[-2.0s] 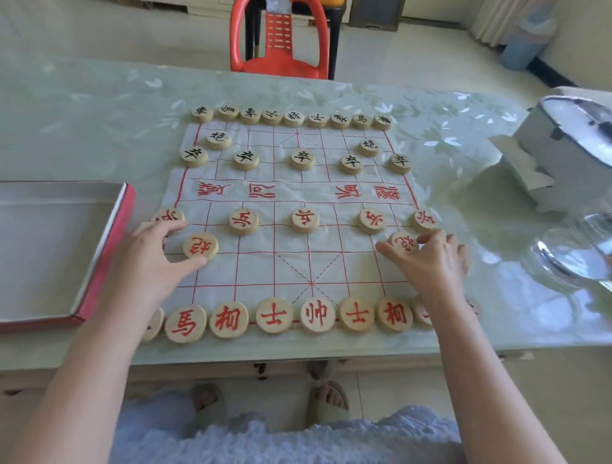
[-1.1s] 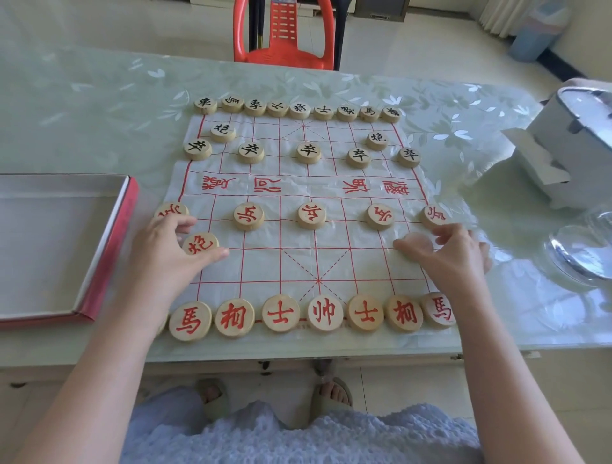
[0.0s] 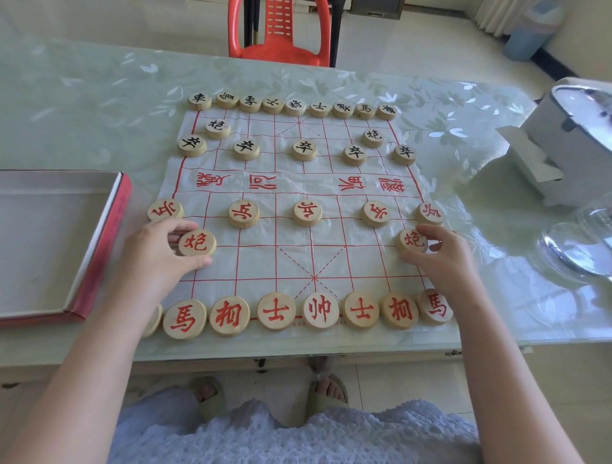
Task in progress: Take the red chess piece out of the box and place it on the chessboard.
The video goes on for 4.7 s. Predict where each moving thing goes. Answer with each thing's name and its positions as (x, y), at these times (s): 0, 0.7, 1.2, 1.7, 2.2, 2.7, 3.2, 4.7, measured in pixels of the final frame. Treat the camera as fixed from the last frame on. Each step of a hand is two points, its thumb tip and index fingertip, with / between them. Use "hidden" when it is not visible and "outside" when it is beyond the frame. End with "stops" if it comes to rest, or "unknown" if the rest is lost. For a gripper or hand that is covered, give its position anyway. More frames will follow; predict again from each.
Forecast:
left hand: (213, 261)/(201, 224) (213, 260)/(201, 225) (215, 258)/(201, 224) (166, 227)/(164, 202) (171, 207)/(154, 202) (159, 218)/(158, 186) (177, 226)/(157, 188) (300, 219)/(317, 185)
right hand: (401, 252)/(413, 225) (400, 253)/(411, 225) (402, 255)/(412, 225) (332, 210)/(341, 187) (226, 208)/(244, 183) (227, 215)/(240, 189) (231, 221)/(243, 188) (368, 209)/(374, 183)

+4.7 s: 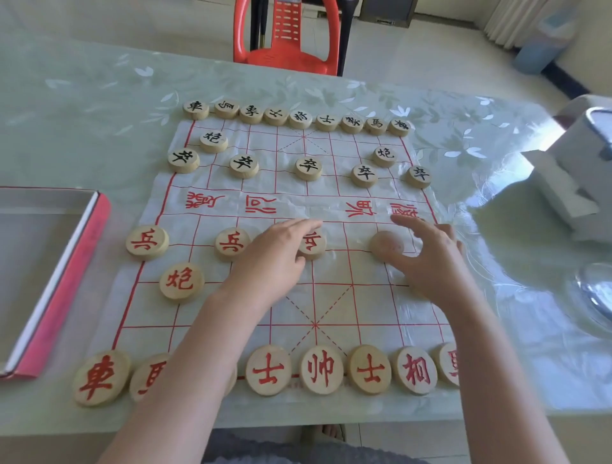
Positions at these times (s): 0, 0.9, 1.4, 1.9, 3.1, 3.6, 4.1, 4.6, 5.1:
left hand: (302, 251)/(322, 213) (309, 256)/(323, 221) (323, 267)/(330, 222) (330, 261)/(314, 229) (338, 260)/(317, 219) (383, 256)/(382, 234) (373, 249)/(378, 231) (361, 243)/(365, 226) (327, 236)/(331, 222)
right hand: (380, 243)/(387, 212) (380, 256)/(383, 221) (374, 258)/(381, 219) (373, 257)/(379, 224) (387, 253)/(390, 214) (431, 236)/(464, 240) (435, 250)/(461, 228) (438, 254)/(449, 229) (401, 233)/(400, 211)

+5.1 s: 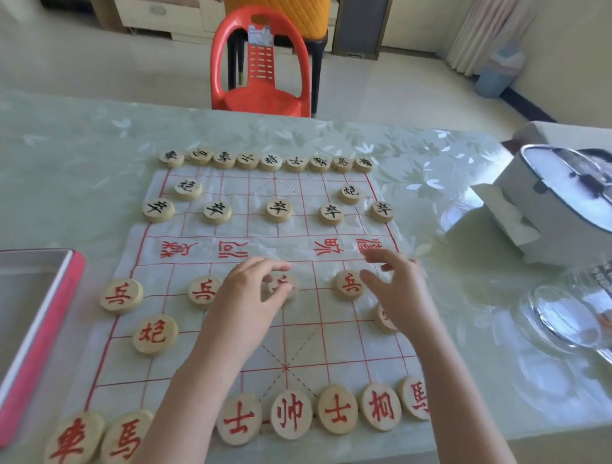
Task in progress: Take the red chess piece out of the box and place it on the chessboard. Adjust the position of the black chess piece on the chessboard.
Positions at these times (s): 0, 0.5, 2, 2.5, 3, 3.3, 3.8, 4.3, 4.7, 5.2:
left hand: (289, 280)/(293, 266) (131, 220)/(140, 199) (167, 218)/(152, 196) (160, 223)/(157, 197) (161, 222)/(157, 196) (182, 211)/(177, 185) (259, 211)/(296, 195) (294, 218)/(281, 185) (284, 220)/(280, 197) (282, 224)/(282, 199)
right hand: (360, 270)/(359, 249) (222, 210)/(206, 183) (198, 212)/(217, 191) (203, 216)/(209, 193) (209, 217)/(211, 192) (233, 215)/(231, 191) (343, 221)/(315, 198) (321, 214)/(325, 188) (322, 216)/(331, 203) (323, 217)/(324, 200)

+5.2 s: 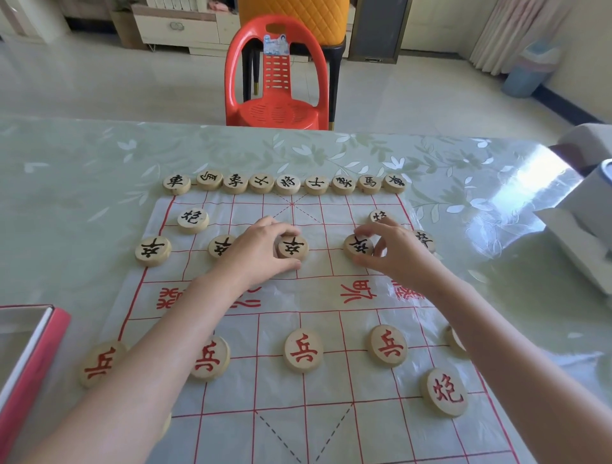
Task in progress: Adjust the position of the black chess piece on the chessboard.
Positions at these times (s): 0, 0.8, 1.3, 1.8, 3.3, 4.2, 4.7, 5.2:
black cannon chess piece: (193, 220) (193, 220) (193, 220) (193, 220) (191, 216) (207, 218) (204, 217) (198, 224)
left hand: (303, 263)/(303, 232) (319, 252)/(305, 216) (359, 261)/(360, 251) (352, 273)/(352, 256) (209, 217)/(179, 204) (220, 226)/(204, 206) (220, 220)/(206, 202) (208, 229)/(200, 205)
right hand: (351, 253)/(353, 232) (396, 238)/(399, 217) (403, 241)/(430, 233) (408, 247)/(431, 230) (363, 220)/(399, 214) (375, 224)/(381, 203) (370, 223)/(388, 207) (370, 224)/(384, 207)

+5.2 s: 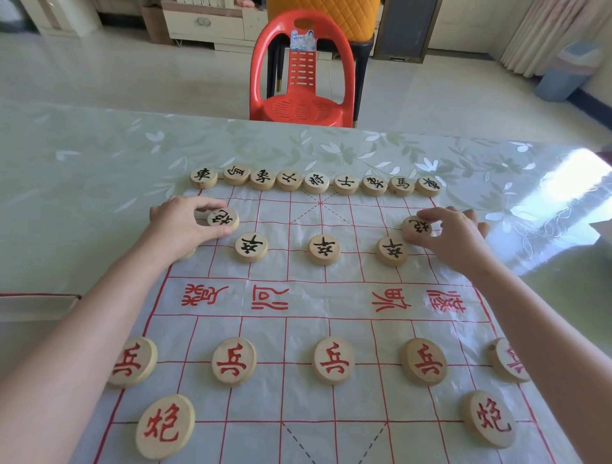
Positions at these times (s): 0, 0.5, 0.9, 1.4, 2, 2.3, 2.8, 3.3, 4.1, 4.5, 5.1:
left hand: (234, 225)/(227, 200) (231, 223)/(222, 197) (234, 223)/(222, 202) (235, 224)/(221, 203) (199, 189)/(194, 170) (209, 180)/(207, 151) (217, 178)/(204, 163) (200, 179)/(220, 157) (210, 176)/(205, 151) (215, 177)/(201, 150) (215, 177)/(202, 153)
right hand: (403, 229)/(417, 211) (402, 229)/(417, 211) (405, 229)/(419, 212) (403, 230)/(420, 212) (256, 181)/(265, 164) (235, 172)/(233, 149) (222, 179)/(228, 161) (224, 175)/(228, 156) (224, 179)/(236, 163) (230, 178)/(239, 164) (230, 177)/(238, 164)

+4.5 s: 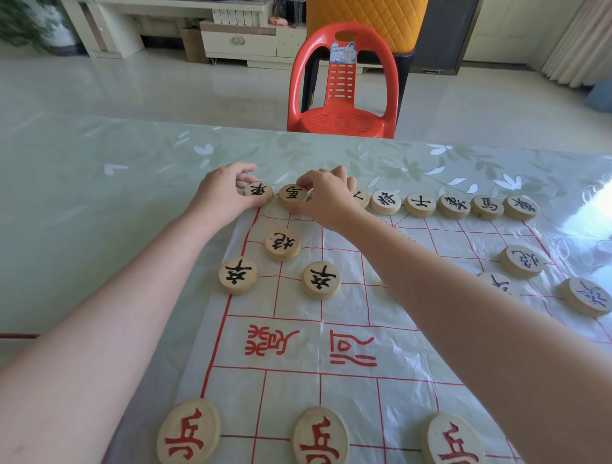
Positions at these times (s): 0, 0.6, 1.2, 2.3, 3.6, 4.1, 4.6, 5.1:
left hand: (273, 195)/(257, 164) (273, 195)/(258, 167) (265, 199)/(257, 167) (323, 190)/(321, 166) (342, 209)/(336, 181) (339, 201)/(336, 172) (339, 199)/(327, 181) (345, 200)/(333, 175)
right hand: (289, 196)/(296, 179) (289, 195)/(296, 180) (285, 193)/(295, 179) (343, 197)/(351, 172) (342, 210)/(351, 185) (351, 206)/(358, 186) (349, 201)/(359, 182) (406, 189)/(412, 166)

